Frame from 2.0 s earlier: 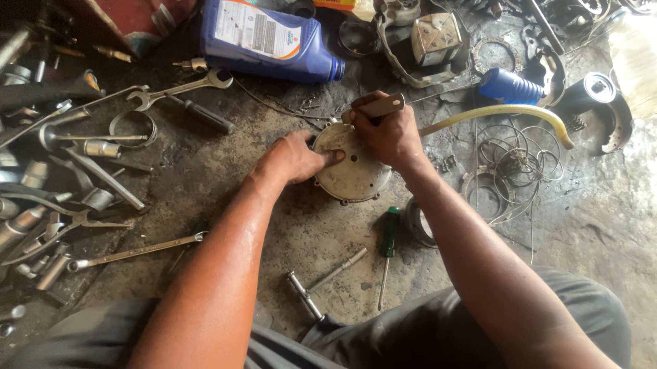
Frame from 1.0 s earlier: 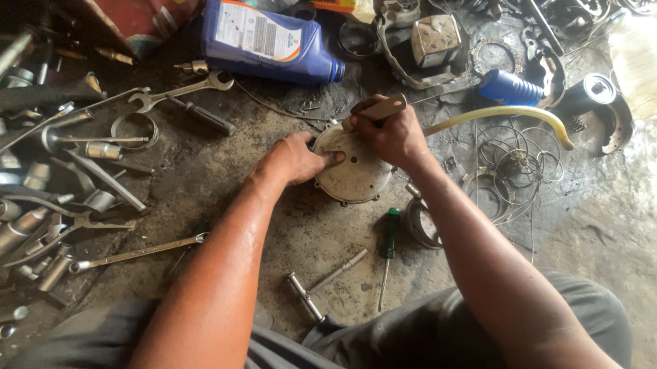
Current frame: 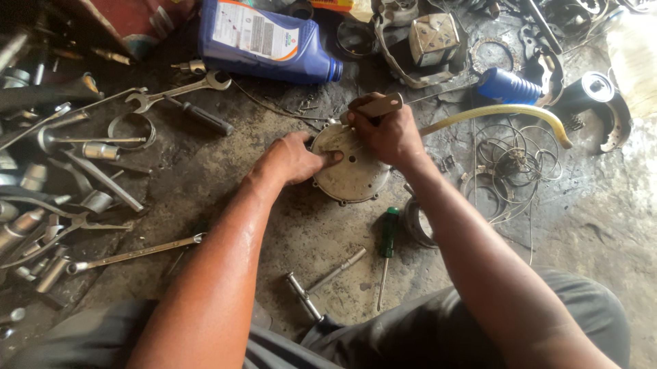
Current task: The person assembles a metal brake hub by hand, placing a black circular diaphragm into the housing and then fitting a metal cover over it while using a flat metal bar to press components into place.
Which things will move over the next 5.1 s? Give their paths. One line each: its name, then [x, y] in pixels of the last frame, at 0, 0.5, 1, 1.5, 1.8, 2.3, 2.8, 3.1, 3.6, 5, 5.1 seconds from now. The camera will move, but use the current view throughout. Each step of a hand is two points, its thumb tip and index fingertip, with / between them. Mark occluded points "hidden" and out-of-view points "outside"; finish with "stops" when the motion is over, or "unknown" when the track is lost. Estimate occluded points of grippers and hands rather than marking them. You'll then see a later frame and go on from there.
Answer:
flat metal bar: [377, 108] [375, 105] [380, 90] [371, 95] [369, 95] [385, 106] [373, 108] [434, 105] [417, 139] [395, 95] [360, 129]
left hand: [339, 158]/[315, 148] [340, 158]/[316, 146] [343, 157]/[320, 145] [345, 158]/[320, 144] [344, 157]/[313, 134] [344, 156]/[322, 143] [345, 159]/[318, 148] [334, 104]/[318, 83] [344, 92]/[341, 96] [318, 140]/[305, 133] [318, 139]/[307, 132]
right hand: [351, 116]/[353, 110] [352, 118]/[351, 112] [356, 113]/[356, 107] [351, 116]/[348, 113] [350, 116]/[345, 112] [366, 117]/[362, 111] [365, 112]/[362, 106] [404, 108]/[405, 98] [397, 122]/[400, 119] [364, 104]/[364, 103] [345, 141]/[343, 139]

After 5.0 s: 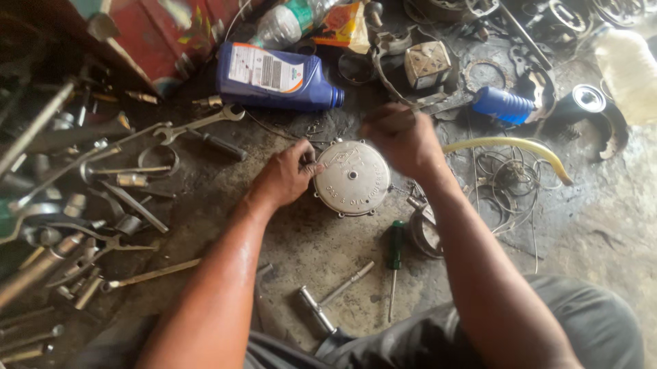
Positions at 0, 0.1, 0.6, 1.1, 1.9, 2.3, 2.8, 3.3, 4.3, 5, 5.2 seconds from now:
flat metal bar: [393, 122] [362, 155] [343, 235] [382, 140] [359, 141] [368, 133] [364, 142] [348, 153] [344, 162] [304, 262] [304, 262]
left hand: [325, 166]/[312, 160] [324, 164]/[314, 158] [327, 167]/[314, 161] [322, 169]/[326, 161] [335, 184]/[325, 149] [330, 182]/[322, 150] [330, 183]/[322, 150] [327, 181]/[323, 150] [322, 188]/[323, 150] [320, 158]/[310, 146] [346, 186]/[331, 131]
right hand: [365, 132]/[365, 131] [349, 166]/[348, 165] [351, 254]/[360, 249] [381, 157]/[369, 152] [359, 153]/[359, 149] [358, 149]/[358, 144] [358, 151]/[357, 147] [349, 159]/[351, 157] [346, 173]/[336, 164] [450, 178]/[443, 171] [446, 179]/[438, 170]

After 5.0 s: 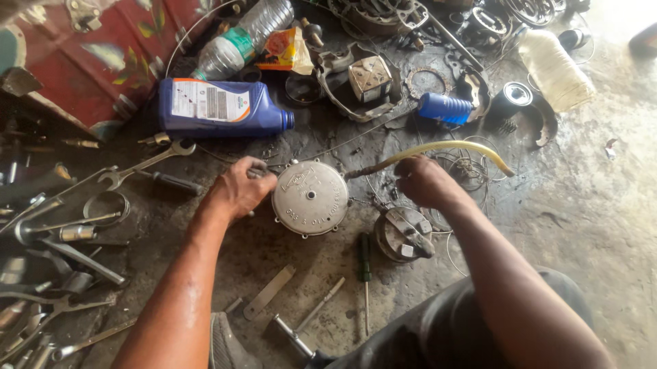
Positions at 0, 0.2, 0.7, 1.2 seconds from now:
left hand: [271, 180]/[261, 169] [301, 205]/[279, 152] [320, 255]/[308, 161] [313, 248]/[314, 164]
right hand: [402, 180]/[395, 174] [399, 182]/[390, 174] [352, 173]/[344, 165] [345, 169]/[339, 165]

